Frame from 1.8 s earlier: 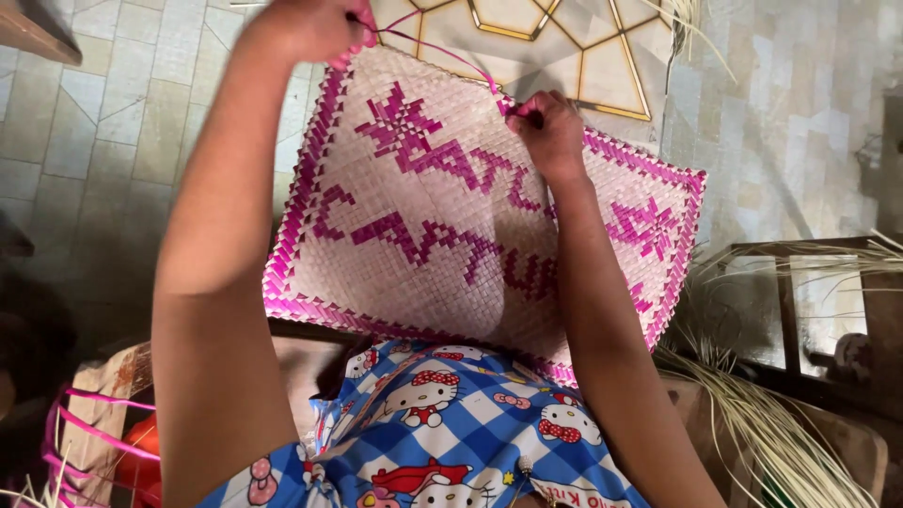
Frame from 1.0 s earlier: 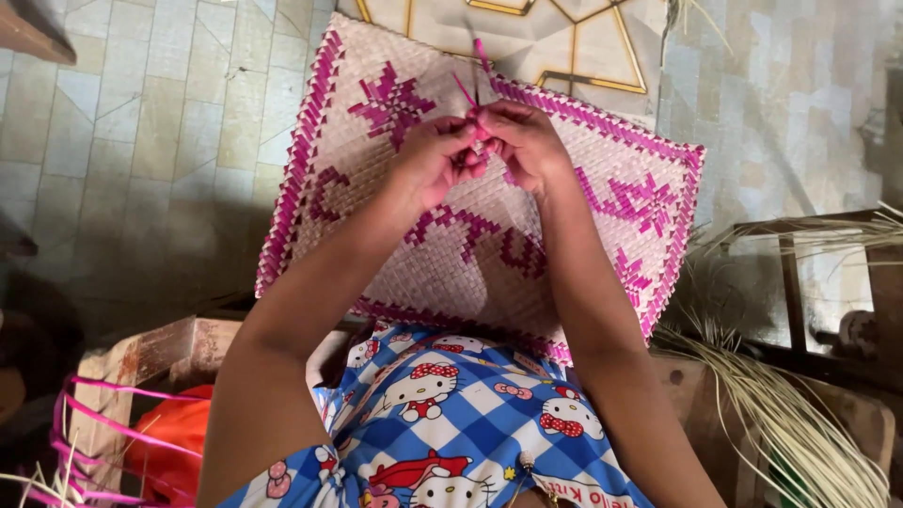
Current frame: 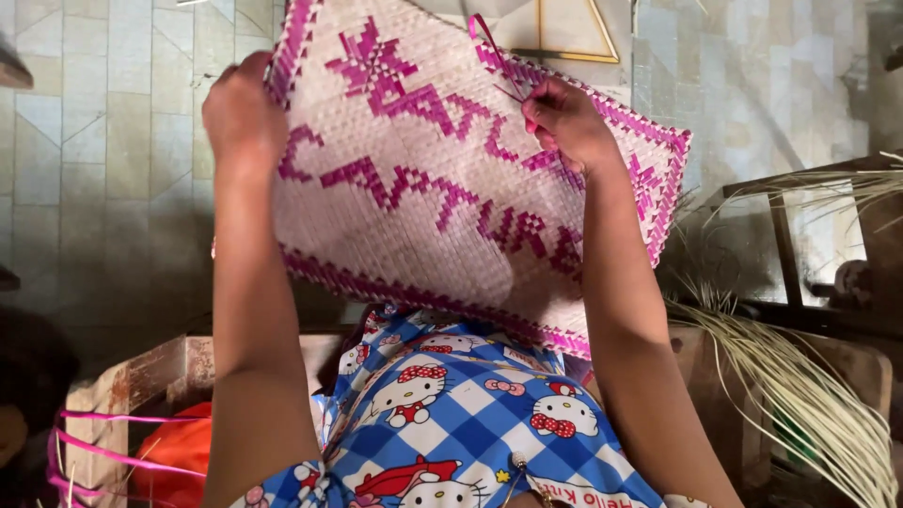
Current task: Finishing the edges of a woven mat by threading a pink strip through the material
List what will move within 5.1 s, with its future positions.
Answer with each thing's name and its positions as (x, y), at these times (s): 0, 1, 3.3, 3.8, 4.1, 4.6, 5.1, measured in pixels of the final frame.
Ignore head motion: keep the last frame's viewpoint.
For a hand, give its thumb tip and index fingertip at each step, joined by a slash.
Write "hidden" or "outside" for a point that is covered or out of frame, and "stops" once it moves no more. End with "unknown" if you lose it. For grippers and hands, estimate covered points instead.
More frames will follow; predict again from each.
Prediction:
woven mat with pink lettering and border: (451, 176) (468, 185) (437, 149) stops
pink weaving strip: (490, 42) (494, 54) hidden hidden hidden (463, 6) (465, 6)
thin metal needle: (511, 95) (504, 117) hidden hidden hidden (463, 15) (469, 25)
left hand: (279, 96)/(269, 72) (500, 68)/(506, 58) (468, 99)/(470, 75) (468, 103)/(472, 75) (467, 108)/(478, 75) (474, 119)/(482, 77) (471, 119)/(483, 79)
right hand: (529, 109)/(527, 113) (515, 125)/(514, 129) unknown

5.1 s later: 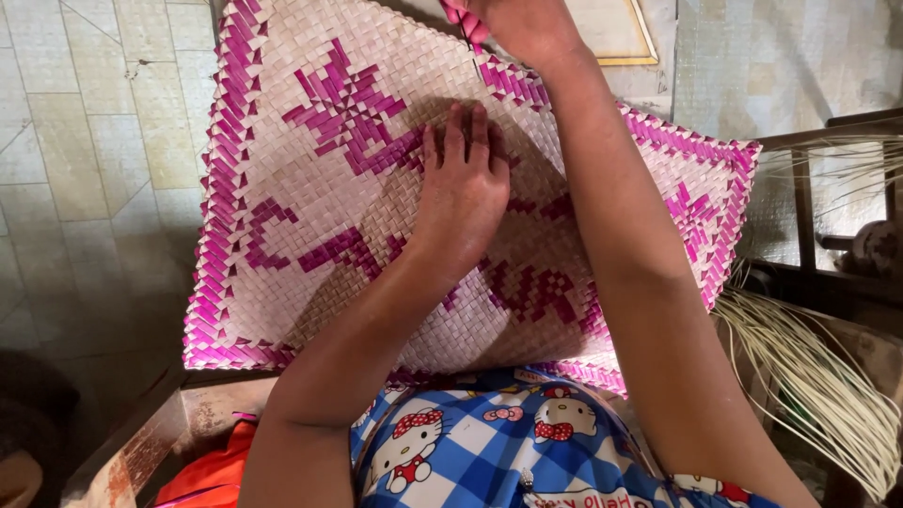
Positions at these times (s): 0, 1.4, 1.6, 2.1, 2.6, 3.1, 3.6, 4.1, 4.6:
woven mat with pink lettering and border: (446, 212) (453, 219) (465, 222) (473, 228) stops
pink weaving strip: (464, 23) (451, 10) (451, 10) (460, 24) (455, 14) (451, 18) (470, 23) (485, 73) (479, 58)
thin metal needle: (470, 49) (466, 59) (485, 78) (489, 84) (501, 98) (498, 96) (506, 117) (536, 171) (512, 124)
left hand: (478, 175)/(493, 133) (479, 152)/(467, 130) (458, 146)/(465, 103) (448, 102)/(451, 72) (438, 32)/(438, 37) outside/(445, 6) (459, 6)/(451, 10) (461, 31)/(475, 20) (463, 36)/(478, 40)
right hand: outside/(452, 18) (497, 94)/(500, 109) (499, 107)/(505, 122) (483, 113)/(503, 124) (493, 125)/(515, 154) (503, 124)/(505, 136) (526, 151)/(520, 159) (551, 205)/(553, 211) (517, 134)/(519, 137)

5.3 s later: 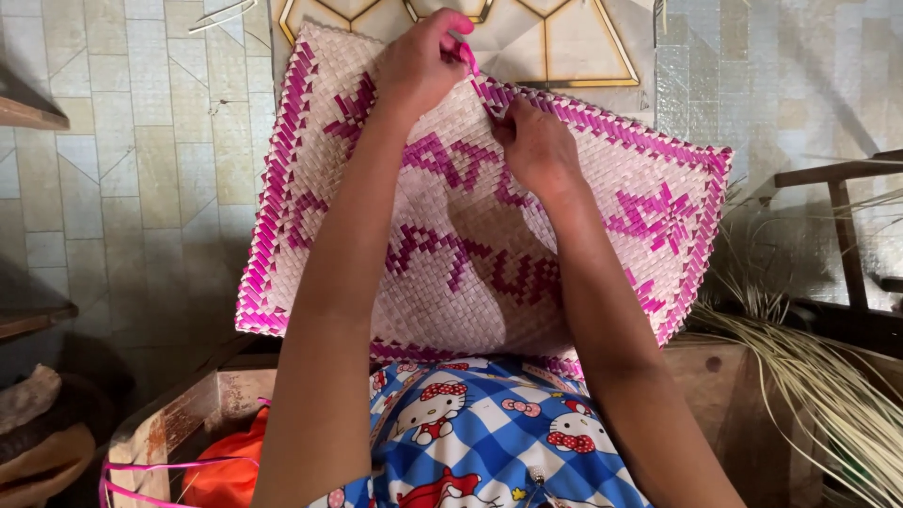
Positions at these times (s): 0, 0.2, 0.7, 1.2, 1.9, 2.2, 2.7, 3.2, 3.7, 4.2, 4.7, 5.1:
pink weaving strip: (468, 62) (467, 58) (472, 60) (471, 59) (482, 97) (490, 111) (492, 120) (492, 118) (489, 113) (491, 120) (494, 126) (496, 129)
thin metal needle: (492, 116) (491, 116) (493, 115) (493, 116) (506, 139) hidden hidden hidden hidden hidden hidden hidden
left hand: (463, 68)/(471, 35) (471, 75)/(475, 34) (470, 54)/(474, 33) (472, 67)/(463, 48) (464, 61)/(471, 60) (476, 75)/(485, 73) (478, 80)/(476, 74) (469, 83)/(471, 75) (471, 79)/(478, 65) (458, 85)/(474, 66) (467, 75)/(472, 74) (467, 71)/(467, 71)
right hand: (499, 124)/(504, 127) (500, 126)/(506, 127) (503, 127)/(510, 125) (504, 130)/(510, 129) (516, 146)/(519, 155) (518, 152)/(520, 162) (513, 154)/(520, 161) (513, 150)/(521, 159) (514, 152)/(522, 160) (521, 164)/(527, 178) (525, 173)/(528, 185) (520, 176)/(527, 186)

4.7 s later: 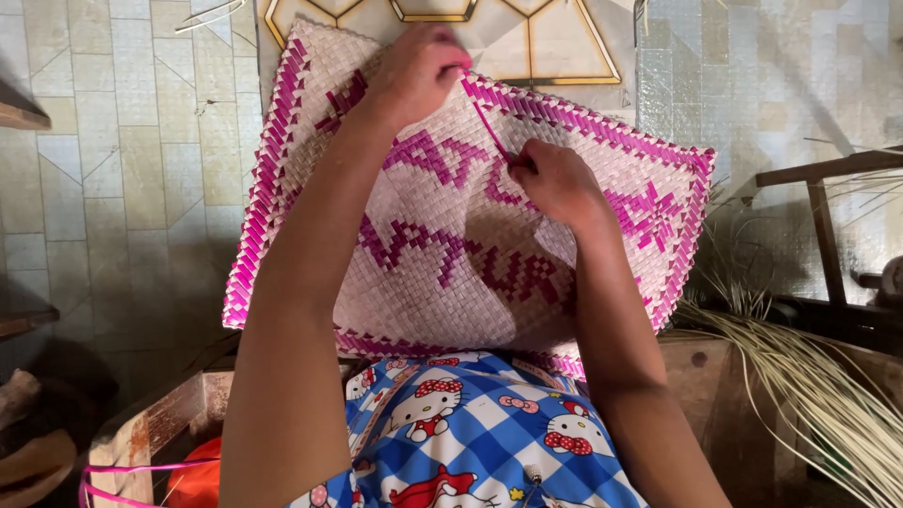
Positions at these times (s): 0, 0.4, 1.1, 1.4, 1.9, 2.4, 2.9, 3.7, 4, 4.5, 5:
pink weaving strip: (485, 123) (487, 126) (484, 129) (481, 128) (482, 129) (482, 128) (478, 121) (480, 121) (472, 109) stops
right hand: (516, 168)/(519, 180) (512, 171)/(518, 181) (506, 97)/(500, 109) (499, 107)/(488, 114) (493, 107)/(485, 109) (493, 105)/(487, 107) (492, 103)/(496, 108) (500, 110)/(500, 116) (467, 119)/(494, 134) (475, 134)/(492, 148) (476, 139)/(494, 146)

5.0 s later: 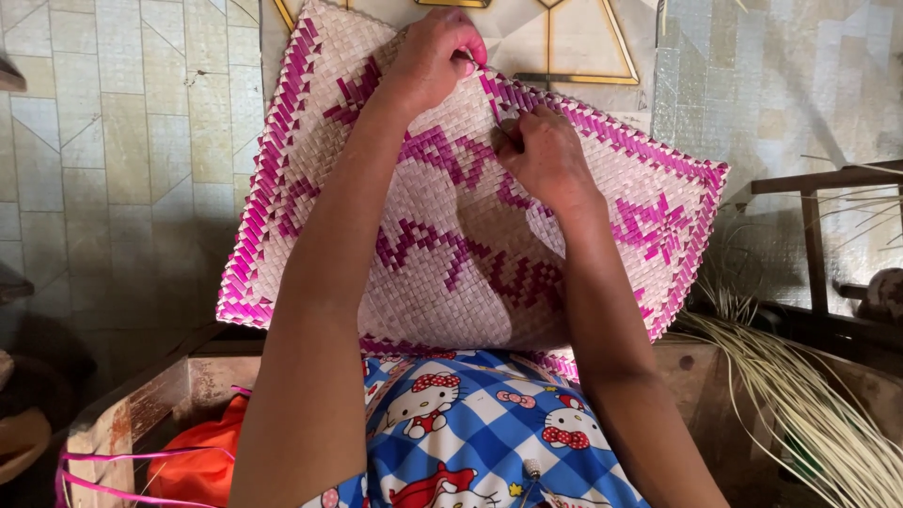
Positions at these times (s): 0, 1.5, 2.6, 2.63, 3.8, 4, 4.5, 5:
pink weaving strip: (495, 111) (497, 111) (589, 144) (590, 143) (564, 145) (546, 134) (561, 145) (554, 129)
thin metal needle: hidden hidden (590, 154) (589, 155) (542, 142) (544, 153) (549, 181) (534, 159)
left hand: (471, 64)/(478, 63) (486, 64)/(476, 47) (546, 153)/(566, 140) (547, 155)/(566, 144) (528, 144)/(534, 143) (530, 142)/(533, 145) (538, 154)/(542, 149) (532, 149)/(540, 138)
right hand: (496, 141)/(513, 149) (497, 147)/(517, 155) (620, 150)/(627, 150) (618, 151)/(625, 150) (557, 137)/(564, 145) (556, 132)/(567, 137) (571, 185)/(559, 180) (542, 154)/(541, 144)

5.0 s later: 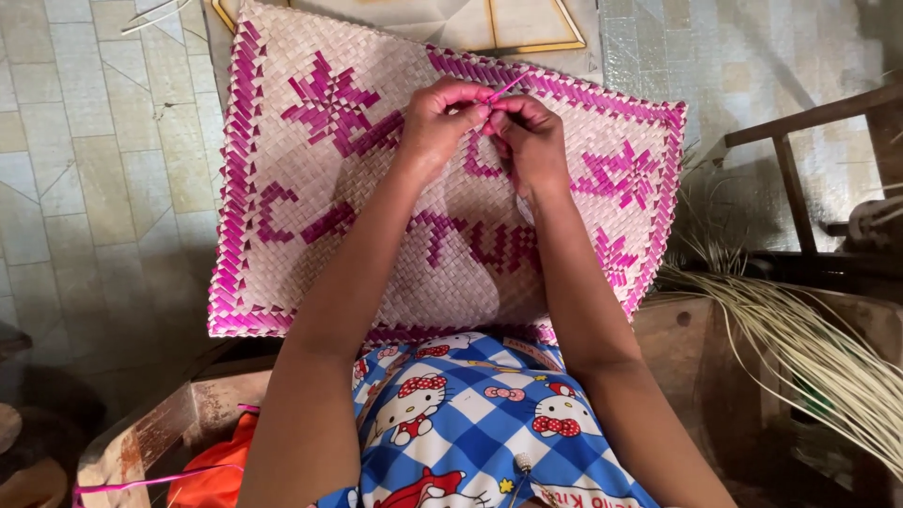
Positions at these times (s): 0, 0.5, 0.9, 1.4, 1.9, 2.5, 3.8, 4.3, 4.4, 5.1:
pink weaving strip: (502, 89) (497, 95) (494, 97) (496, 101) (495, 109) (528, 108) (466, 94) (519, 88) (524, 89) (497, 65)
thin metal needle: (488, 121) (511, 91) hidden hidden hidden hidden (505, 137) hidden hidden hidden
left hand: (486, 113)/(490, 100) (483, 113)/(494, 96) (482, 122)/(500, 90) (478, 135)/(504, 91) (480, 140)/(501, 94) (517, 106)/(517, 109) (445, 88)/(452, 83) (481, 81)/(477, 88) (486, 85)/(484, 92) (484, 86)/(486, 79)
right hand: (495, 115)/(492, 105) (492, 115)/(492, 108) (497, 111)/(499, 110) (500, 110)/(503, 111) (509, 106)/(506, 109) (537, 111)/(533, 112) (522, 159)/(515, 152) (564, 110)/(559, 106) (568, 114)/(562, 107) (501, 83)/(487, 82)

